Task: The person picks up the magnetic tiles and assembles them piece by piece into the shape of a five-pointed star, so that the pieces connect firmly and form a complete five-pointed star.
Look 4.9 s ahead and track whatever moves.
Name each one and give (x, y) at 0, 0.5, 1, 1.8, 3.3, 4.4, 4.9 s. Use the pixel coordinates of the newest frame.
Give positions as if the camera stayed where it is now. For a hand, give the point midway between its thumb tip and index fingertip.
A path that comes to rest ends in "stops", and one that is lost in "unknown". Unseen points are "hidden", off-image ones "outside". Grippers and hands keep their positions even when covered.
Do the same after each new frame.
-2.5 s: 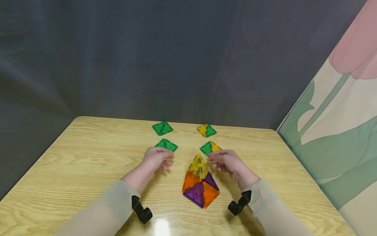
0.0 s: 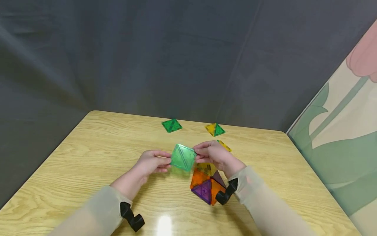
orange, purple and yellow magnetic tile base: (209, 184) (209, 184) (209, 184) (209, 184) (214, 180) (199, 179) (199, 179)
green magnetic tile pair: hidden (194, 171) (196, 173) (196, 175) (197, 176) (177, 162) (177, 162)

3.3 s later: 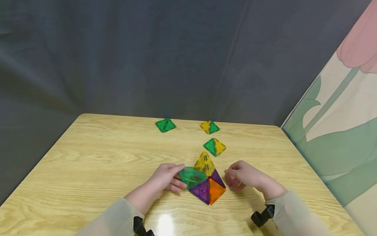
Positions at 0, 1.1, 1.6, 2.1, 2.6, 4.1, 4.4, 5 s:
orange, purple and yellow magnetic tile base: (208, 180) (190, 182) stops
green magnetic tile pair: (192, 176) (171, 162) stops
green and yellow magnetic tile pair: (214, 147) (214, 147) (214, 147) (214, 147) (214, 150) (207, 165) (201, 184) (198, 186)
left hand: (189, 167) (173, 134) (211, 131) (211, 132) (205, 140) (195, 164) (192, 191) (198, 202)
right hand: (229, 175) (238, 146) (237, 145) (234, 145) (228, 149) (221, 162) (213, 174) (207, 175)

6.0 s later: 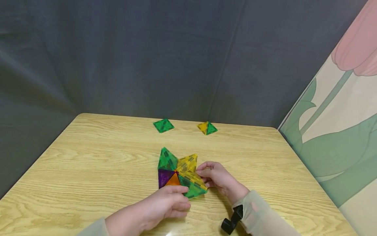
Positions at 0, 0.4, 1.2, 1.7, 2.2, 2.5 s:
right hand: (200, 172) (199, 173) (203, 166) (200, 159) (196, 123) (183, 126)

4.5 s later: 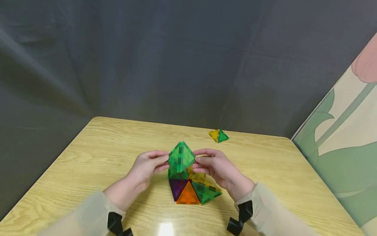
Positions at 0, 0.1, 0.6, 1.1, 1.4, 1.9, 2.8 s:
green magnetic tile pair: hidden (182, 169) (187, 199) stops

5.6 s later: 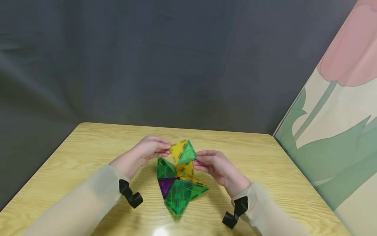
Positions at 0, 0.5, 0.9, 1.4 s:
yellow and green magnetic tile pair: (183, 153) (156, 179) (154, 183) (159, 185)
left hand: (175, 145) (155, 171) (157, 173) (161, 174)
right hand: (200, 157) (168, 189) (162, 193) (164, 200)

